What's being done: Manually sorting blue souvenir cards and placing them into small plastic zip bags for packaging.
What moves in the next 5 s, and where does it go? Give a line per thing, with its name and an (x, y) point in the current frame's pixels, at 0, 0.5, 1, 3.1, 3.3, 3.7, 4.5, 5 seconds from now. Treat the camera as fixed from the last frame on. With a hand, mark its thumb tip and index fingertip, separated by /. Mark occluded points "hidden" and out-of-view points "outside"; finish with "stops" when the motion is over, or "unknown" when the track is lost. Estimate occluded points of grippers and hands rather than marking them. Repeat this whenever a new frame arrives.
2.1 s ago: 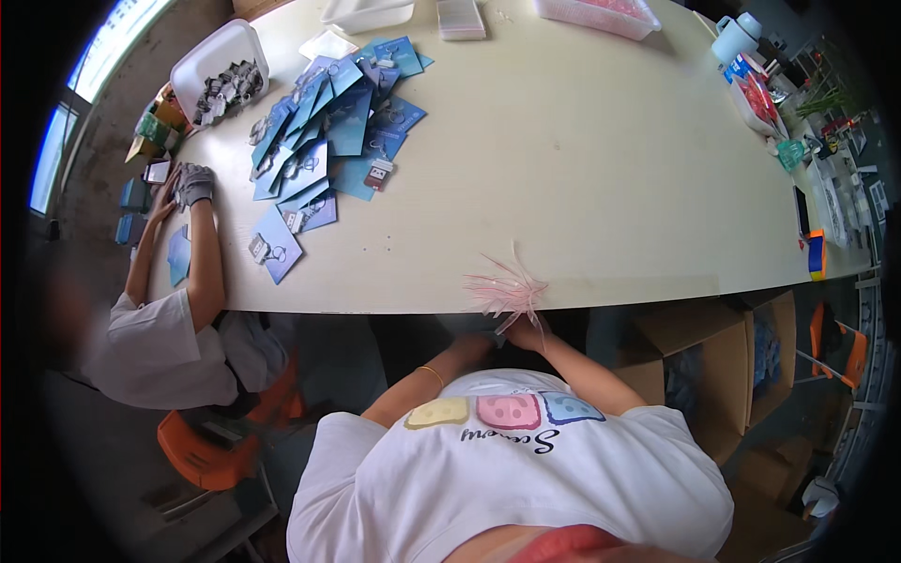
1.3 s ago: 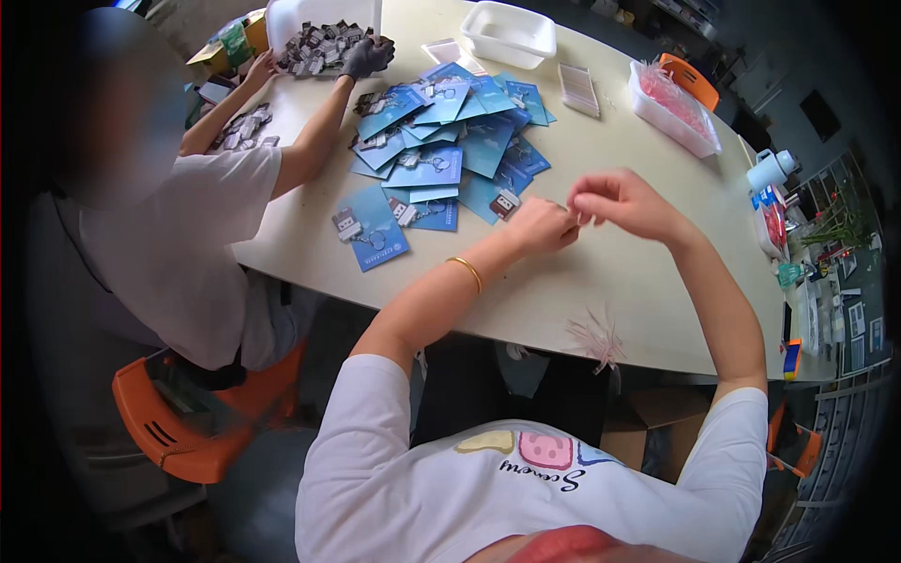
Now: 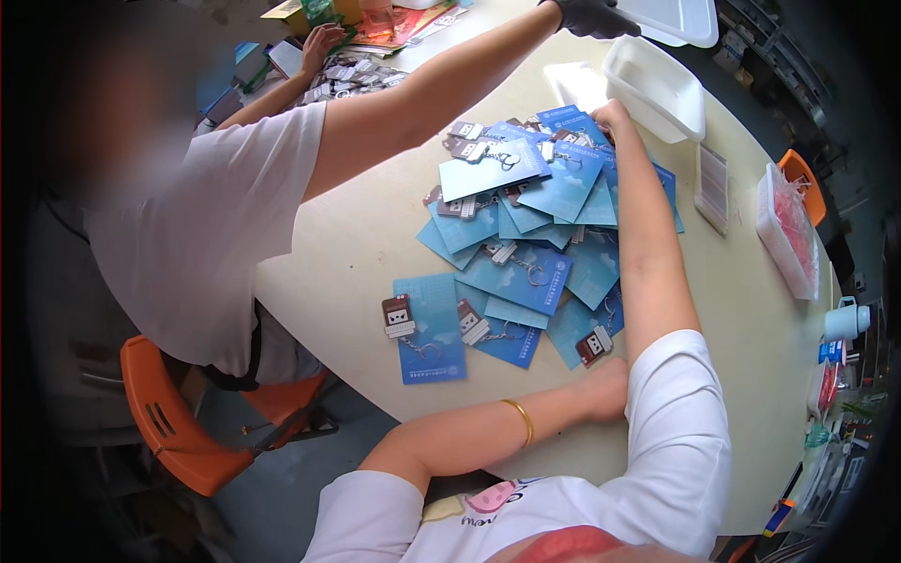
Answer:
stack of clear plastic bags: (574, 84) (608, 76) (712, 214) (576, 471) stops
blue keychain card: (428, 328) (428, 328) (428, 328) (428, 328) (428, 328) (428, 328) (532, 459) (646, 520)
clear plastic bag: hidden hidden hidden (698, 525) outside (492, 499) (393, 478) (623, 544)
left hand: (643, 396)/(641, 391) (636, 398)/(631, 394) (661, 377)/(664, 374) (653, 516)/(657, 499) (615, 525)/(632, 496) (491, 471)/(494, 469) (453, 480)/(460, 487) (616, 509)/(619, 507)
right hand: (588, 119)/(597, 120) (609, 82)/(622, 74) (728, 260)/(730, 198) (706, 503)/(716, 476) (637, 520)/(649, 490) (572, 425)/(576, 413) (578, 424)/(566, 404) (652, 518)/(678, 480)

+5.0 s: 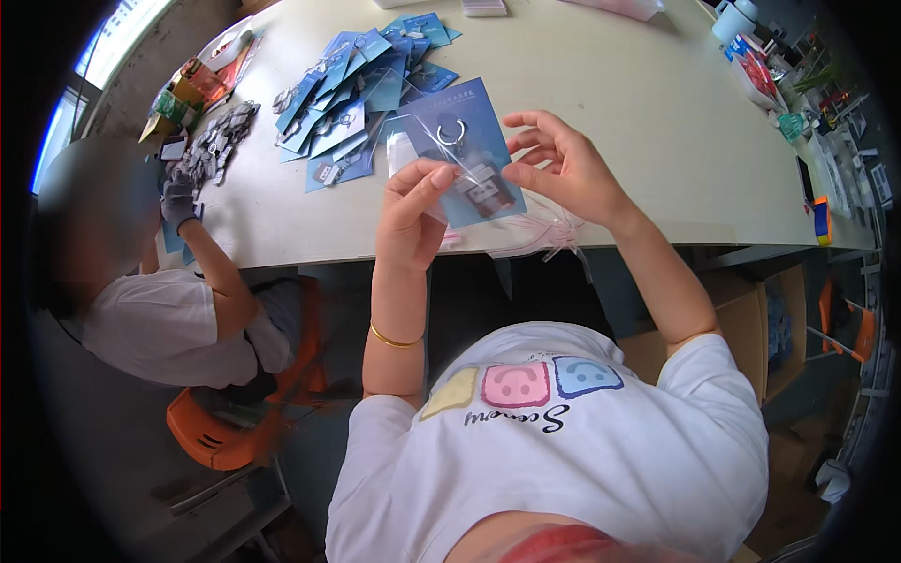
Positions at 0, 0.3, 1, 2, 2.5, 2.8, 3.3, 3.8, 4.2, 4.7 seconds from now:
blue keychain card: (462, 152) (544, 131) (531, 167) (503, 136) (513, 130) (620, 55) (622, 78) stops
blue keychain card: (338, 129) (338, 129) (338, 129) (338, 129) (338, 129) (338, 129) (338, 129) (365, 76) (471, 99) (461, 96)
clear plastic bag: (472, 190) (531, 152) (437, 98) (505, 142) (516, 135) (622, 58) (625, 81) stops
clear plastic bag: hidden hidden hidden hidden hidden hidden (424, 195) (391, 197) (396, 105) (504, 143)
left hand: (444, 173)/(450, 173) (533, 149)/(541, 150) (443, 92)/(454, 85) (497, 120)/(500, 118) (521, 146)/(518, 153) (424, 176)/(388, 177) (406, 190)/(398, 197) (376, 192)/(373, 191) (411, 132)/(423, 119) (461, 104)/(466, 94)
right hand: (505, 166)/(507, 129) (551, 188)/(554, 157) (557, 206)/(551, 184) (546, 193)/(546, 161) (569, 148)/(558, 131) (638, 79)/(637, 64) (376, 117)/(399, 112) (397, 53)/(397, 47) (482, 43)/(463, 34) (479, 153)/(498, 122)

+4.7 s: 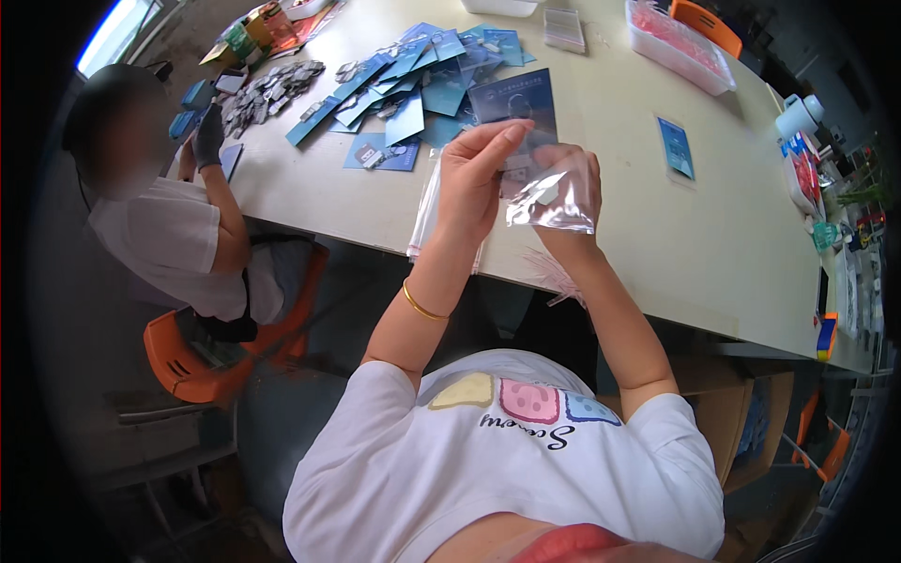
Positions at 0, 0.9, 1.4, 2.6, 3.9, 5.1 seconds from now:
blue keychain card: (515, 127) (564, 180) (553, 210) (529, 189) (647, 125) (674, 147)
blue keychain card: (448, 131) (448, 131) (448, 131) (448, 131) (448, 131) (527, 77)
clear plastic bag: (542, 183) (476, 144) (460, 106) (506, 127) (654, 135) (675, 151)
left hand: (513, 133)/(520, 125) (456, 118)/(440, 112) (460, 103)/(430, 100) (484, 96)/(454, 92) (502, 180)/(482, 170) (404, 170)/(407, 163)
right hand: (516, 183)/(542, 160) (582, 214)/(580, 213) (555, 254)/(554, 246) (544, 233)/(541, 217) (661, 158)/(663, 144) (529, 66)/(528, 59)

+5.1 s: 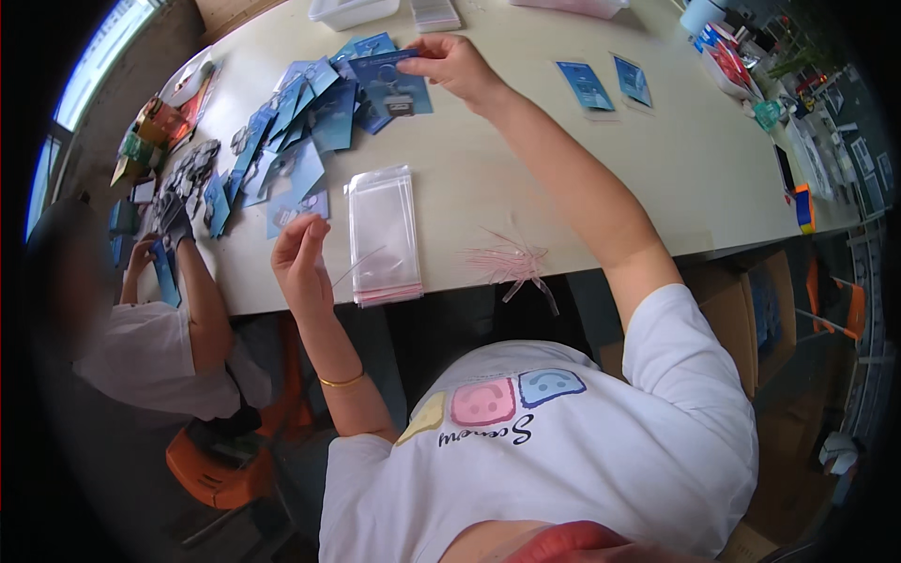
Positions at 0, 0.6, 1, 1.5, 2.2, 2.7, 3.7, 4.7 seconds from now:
blue keychain card: (391, 84) (414, 133) (384, 119) (404, 132) (495, 152) (450, 186) (396, 139) (602, 77)
blue keychain card: hidden hidden hidden hidden hidden hidden (284, 180) (342, 116)
clear plastic bag: (317, 225) (412, 122) (436, 153) (398, 142) (378, 148) (371, 136) (410, 145) (604, 81)
left hand: (314, 226)/(314, 218) (401, 136)/(403, 123) (383, 133)/(379, 118) (377, 134)/(375, 120) (359, 148)/(341, 134) (348, 128)/(325, 119) (421, 168)/(411, 154) (336, 175)/(320, 140)
right hand: (395, 69)/(392, 62) (428, 173)/(421, 137) (420, 174)/(440, 128) (433, 172)/(436, 148) (511, 196)/(506, 184) (478, 225)/(468, 202) (465, 175)/(460, 164) (396, 153)/(390, 142)

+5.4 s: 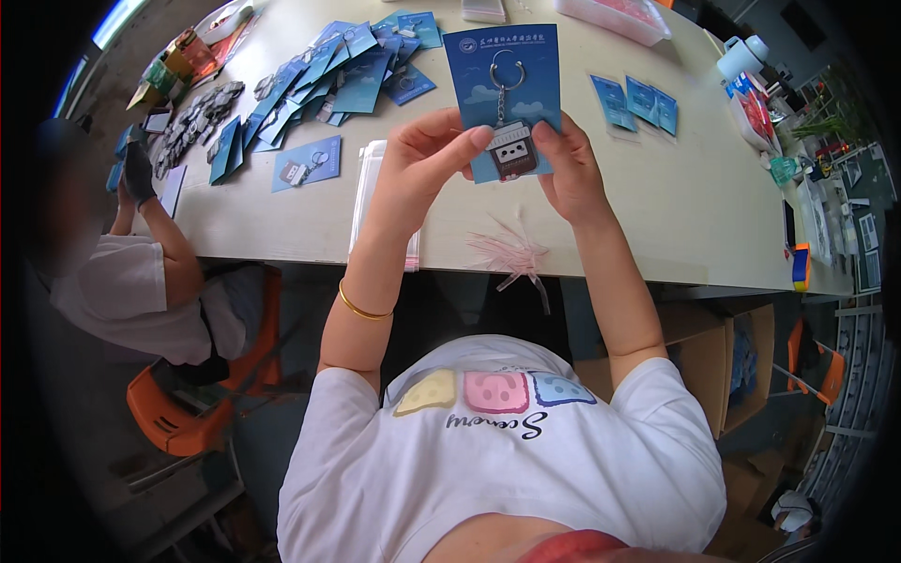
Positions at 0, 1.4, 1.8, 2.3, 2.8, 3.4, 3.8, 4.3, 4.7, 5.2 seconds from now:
blue keychain card: (505, 103) (468, 140) (482, 143) (435, 174) (420, 137) (404, 129) (618, 78) (640, 98) stops
blue keychain card: (307, 163) (307, 163) (307, 163) (307, 163) (307, 163) (307, 163) (307, 163) (309, 178) (313, 152) (400, 99)
clear plastic bag: hidden (388, 204) (366, 177) (389, 116) (403, 109) (390, 117) (616, 75) (640, 101) stops
left hand: (475, 127)/(488, 115) (379, 205)/(359, 208) (345, 164)/(352, 169) (345, 102)/(361, 98) (394, 117)/(407, 119) (416, 142)/(428, 143) (318, 181)/(307, 128) (307, 195)/(312, 150) (329, 160)/(298, 124) (416, 84)/(397, 70)
right hand: (539, 125)/(512, 110) (493, 169)/(488, 170) (502, 174)/(495, 175) (466, 208)/(459, 208) (473, 181)/(470, 158) (500, 140)/(483, 137) (632, 109)/(640, 96) (508, 147)/(508, 135) (427, 184)/(422, 169) (438, 145)/(443, 137)

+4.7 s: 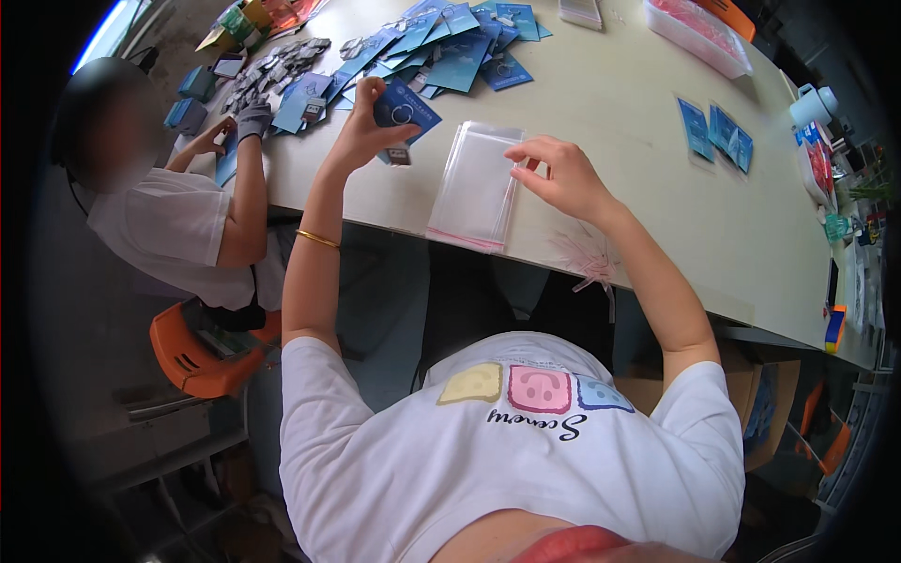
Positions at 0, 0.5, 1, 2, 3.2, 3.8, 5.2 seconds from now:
blue keychain card: (403, 118) (515, 83) (570, 83) (574, 119) (514, 170) (523, 148) (717, 132)
clear plastic bag: hidden hidden hidden (470, 181) (490, 123) (498, 98) (716, 136)
left hand: (418, 129)/(390, 88) (535, 72)/(514, 55) (544, 83)/(570, 84) (449, 172)/(435, 177) (471, 89)/(490, 92) (510, 110)/(519, 113) (485, 87)/(483, 74)
right hand: (517, 172)/(512, 156) (538, 136)/(542, 130) (565, 143)/(599, 111) (591, 158)/(586, 160) (552, 204)/(548, 197) (565, 195)/(568, 152) (511, 78)/(509, 82)

